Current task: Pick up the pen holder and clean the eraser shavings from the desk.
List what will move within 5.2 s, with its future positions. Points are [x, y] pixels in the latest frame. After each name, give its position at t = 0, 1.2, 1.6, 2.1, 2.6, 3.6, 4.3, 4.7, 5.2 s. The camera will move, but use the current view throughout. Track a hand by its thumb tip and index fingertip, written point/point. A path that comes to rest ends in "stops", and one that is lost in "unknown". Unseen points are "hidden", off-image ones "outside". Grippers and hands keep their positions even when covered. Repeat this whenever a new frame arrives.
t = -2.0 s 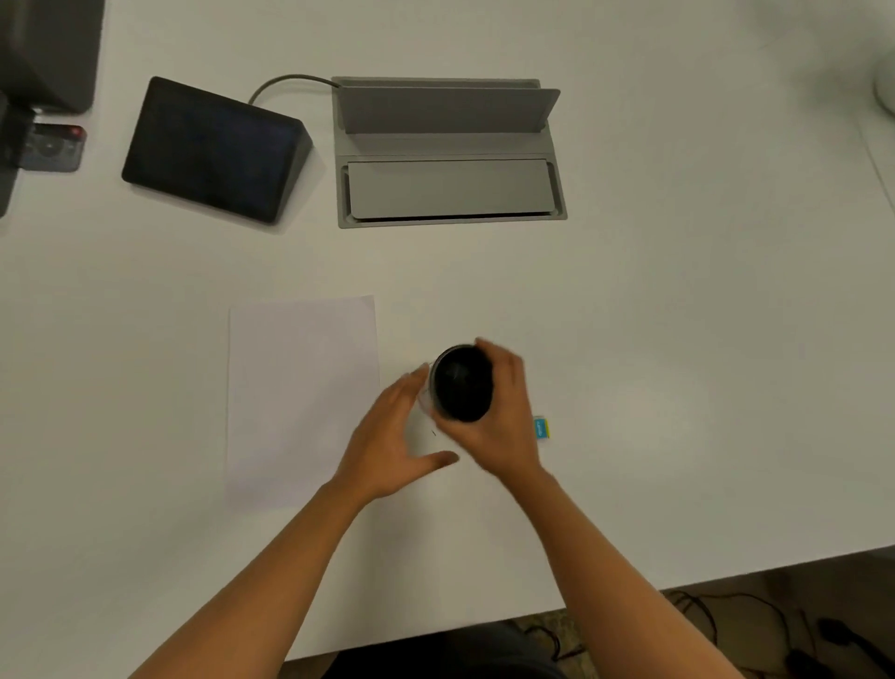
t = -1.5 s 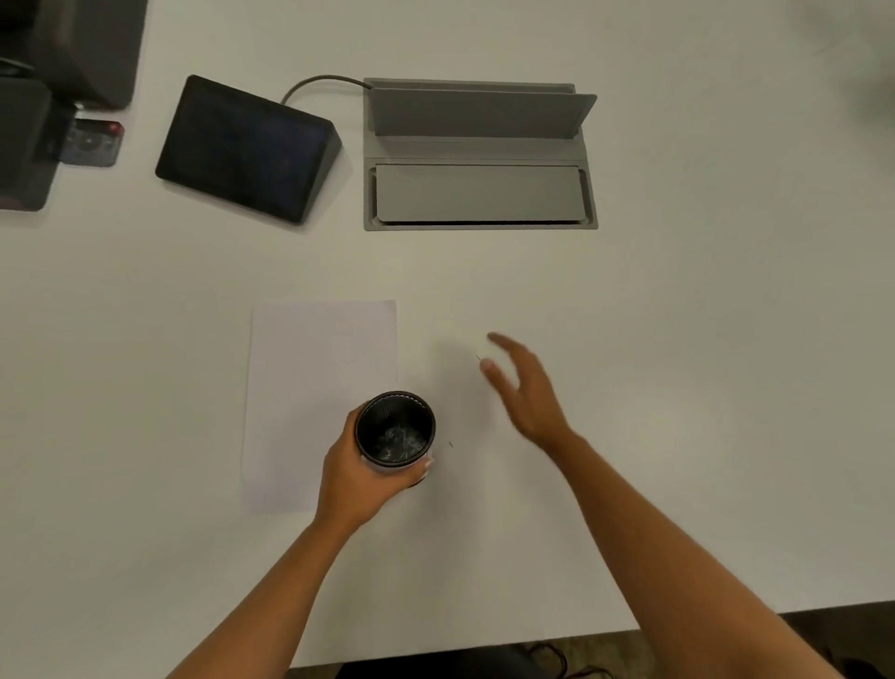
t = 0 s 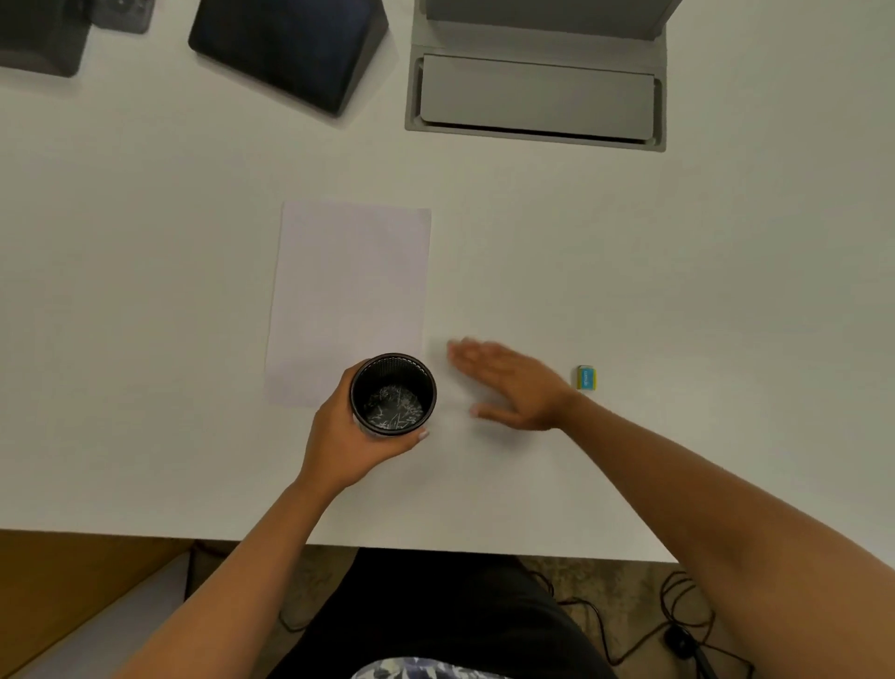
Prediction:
black and silver mug-style pen holder: [393, 396] [386, 637] [410, 632] [430, 590] [437, 557] [423, 558] [412, 561] [403, 565] [389, 561]
left hand: [429, 435]/[388, 363] outside/[390, 585] outside/[412, 587] [447, 632]/[426, 557] [457, 590]/[423, 525] [445, 592]/[412, 522] [434, 599]/[405, 526] [434, 598]/[402, 528] [423, 586]/[390, 527]
right hand: [470, 399]/[460, 342] [429, 478]/[442, 410] [457, 448]/[464, 401] [439, 487]/[448, 434] [463, 512]/[463, 461] [440, 538]/[458, 477] [423, 569]/[428, 505] [421, 579]/[418, 521] [384, 612]/[389, 531]

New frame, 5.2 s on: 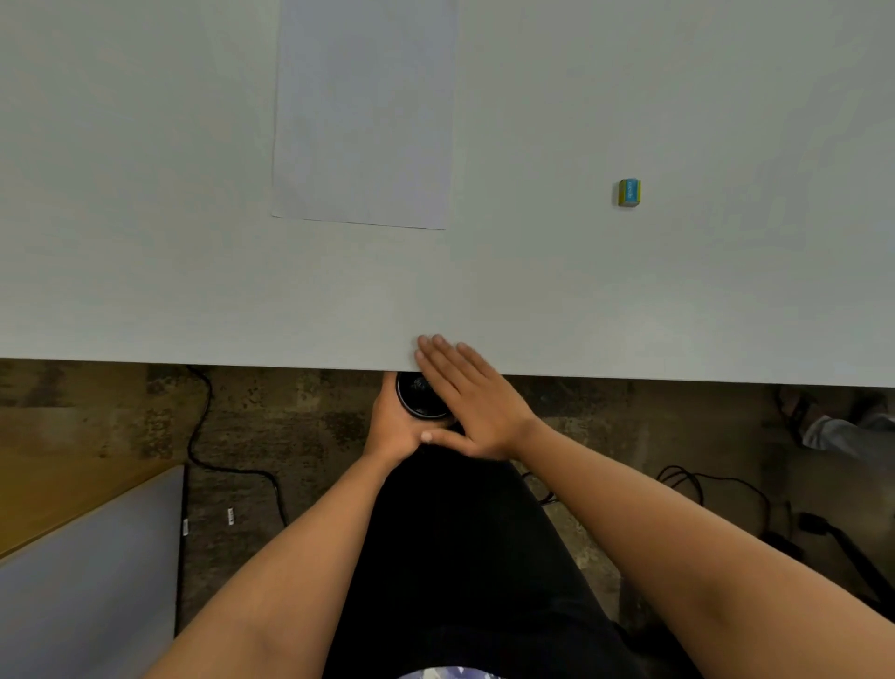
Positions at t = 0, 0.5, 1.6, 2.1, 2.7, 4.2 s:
black and silver mug-style pen holder: [421, 395] [429, 393] [473, 396] [463, 395] [457, 392] [553, 136]
left hand: [460, 415]/[420, 363] [458, 422]/[416, 365] [499, 424]/[458, 371] [496, 417]/[453, 362] [469, 414]/[450, 375] [555, 218]/[500, 96]
right hand: [424, 431]/[425, 349] [523, 285]/[559, 243] [504, 254]/[535, 192] [468, 415]/[461, 332] [450, 461]/[438, 397] [615, 111]/[605, 106]

